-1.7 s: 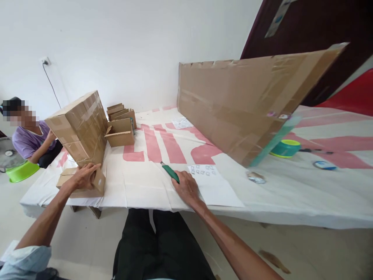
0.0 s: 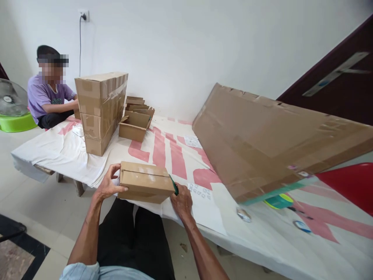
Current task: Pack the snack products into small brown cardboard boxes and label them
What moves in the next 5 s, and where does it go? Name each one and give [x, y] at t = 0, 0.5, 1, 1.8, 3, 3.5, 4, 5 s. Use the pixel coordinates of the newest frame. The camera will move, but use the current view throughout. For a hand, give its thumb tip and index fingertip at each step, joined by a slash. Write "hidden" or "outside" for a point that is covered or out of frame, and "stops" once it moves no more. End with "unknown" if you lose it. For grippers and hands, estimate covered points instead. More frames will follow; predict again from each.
right hand: [173, 190]/[172, 183] [172, 191]/[171, 183] [174, 176]/[168, 173] [158, 178]/[159, 172] [156, 180]/[154, 175] [155, 182]/[154, 175] [159, 177]/[169, 157] [159, 173]/[187, 147]

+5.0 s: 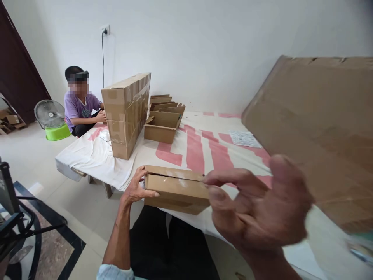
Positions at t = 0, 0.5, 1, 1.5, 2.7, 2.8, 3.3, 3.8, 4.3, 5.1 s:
left hand: [159, 198]/[153, 176] [159, 199]/[154, 176] [158, 197]/[154, 179] [159, 196]/[152, 180] [156, 200]/[149, 186] [156, 200]/[149, 186] [160, 199]/[156, 181] [159, 197]/[156, 177] [159, 196]/[157, 175] [160, 206]/[159, 178]
right hand: [200, 181]/[242, 150] [208, 178]/[204, 166] [210, 185]/[204, 182] [218, 188]/[213, 184] [198, 190]/[194, 183] [197, 190]/[194, 183] [198, 190]/[194, 182] [217, 199]/[221, 198] [215, 196]/[217, 196] [192, 187]/[189, 177]

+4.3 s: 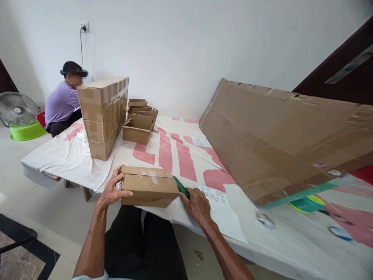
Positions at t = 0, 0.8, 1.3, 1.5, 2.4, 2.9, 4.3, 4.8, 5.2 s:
small taped brown cardboard box: [149, 187] [148, 189] [153, 188] [154, 188] [152, 187] [154, 187] [155, 195] stops
small white sticker label: hidden hidden [133, 185] [135, 185] [136, 182] [137, 181] hidden hidden [144, 182]
left hand: [134, 195]/[133, 176] [135, 205]/[134, 179] [147, 205]/[139, 174] [147, 205]/[139, 173] [148, 208]/[141, 174] [147, 207]/[140, 172] [152, 206]/[143, 170] stops
right hand: [181, 190]/[183, 190] [162, 184]/[160, 175] [173, 183]/[170, 176] [174, 182]/[171, 176] [167, 185]/[162, 172] [166, 182]/[162, 170] [144, 180]/[143, 184] [144, 179]/[138, 180] [144, 177]/[141, 181]

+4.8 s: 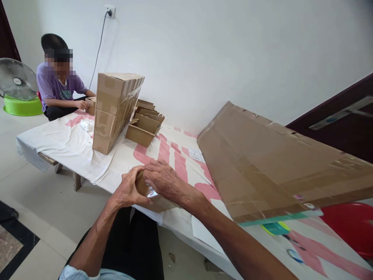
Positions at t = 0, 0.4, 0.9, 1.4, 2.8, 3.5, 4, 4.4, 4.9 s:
small taped brown cardboard box: [156, 194] [156, 195] [158, 190] [149, 186] [146, 177] [143, 176] [144, 177] stops
small white sticker label: hidden [147, 181] [146, 178] [168, 163] [228, 220] hidden hidden hidden hidden
left hand: [152, 204]/[148, 168] [152, 205]/[148, 169] [151, 204]/[147, 169] [129, 191]/[129, 165] [138, 177]/[127, 159] [133, 178]/[125, 160] [135, 174]/[126, 161] [133, 177]/[124, 160] [132, 176]/[124, 159]
right hand: [148, 178]/[141, 178] [148, 176]/[143, 179] [149, 165]/[152, 172] [174, 159]/[167, 167] [233, 219]/[225, 219] [223, 205]/[217, 208] [214, 207]/[210, 211] [219, 210]/[211, 207] [220, 209]/[212, 203]

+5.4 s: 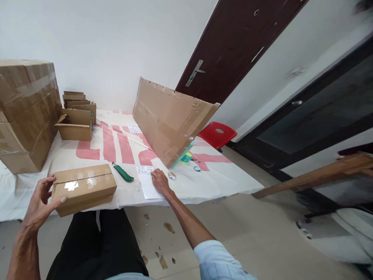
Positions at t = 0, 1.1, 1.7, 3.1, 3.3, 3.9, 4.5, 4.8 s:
small taped brown cardboard box: [83, 189] [86, 194] [85, 197] stops
left hand: [66, 194]/[55, 180] [66, 203]/[61, 188] [72, 218]/[64, 187] [71, 216]/[64, 193] [72, 214]/[66, 191] [69, 205]/[72, 188] [69, 205]/[71, 185] [70, 206]/[72, 184]
right hand: [153, 175]/[150, 177] [118, 172]/[115, 169] [100, 185]/[96, 179] [101, 186]/[98, 180] [101, 186]/[98, 179] [106, 181]/[103, 173] [99, 177]/[98, 178] [99, 174]/[98, 177]

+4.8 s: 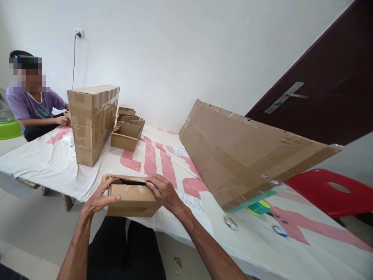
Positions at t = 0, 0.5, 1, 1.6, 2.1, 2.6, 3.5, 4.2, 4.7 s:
left hand: [120, 198]/[123, 180] [122, 206]/[120, 177] [123, 210]/[120, 178] [121, 207]/[118, 177] [120, 207]/[117, 173] [122, 204]/[110, 168] [124, 205]/[114, 169] [118, 202]/[125, 174] [123, 205]/[117, 170]
right hand: [148, 180]/[144, 183] [152, 171]/[152, 175] [144, 179]/[145, 184] [146, 216]/[143, 221] [126, 199]/[121, 199] [123, 205]/[113, 198] [159, 201]/[159, 204] [148, 202]/[144, 192] [148, 201]/[139, 193]

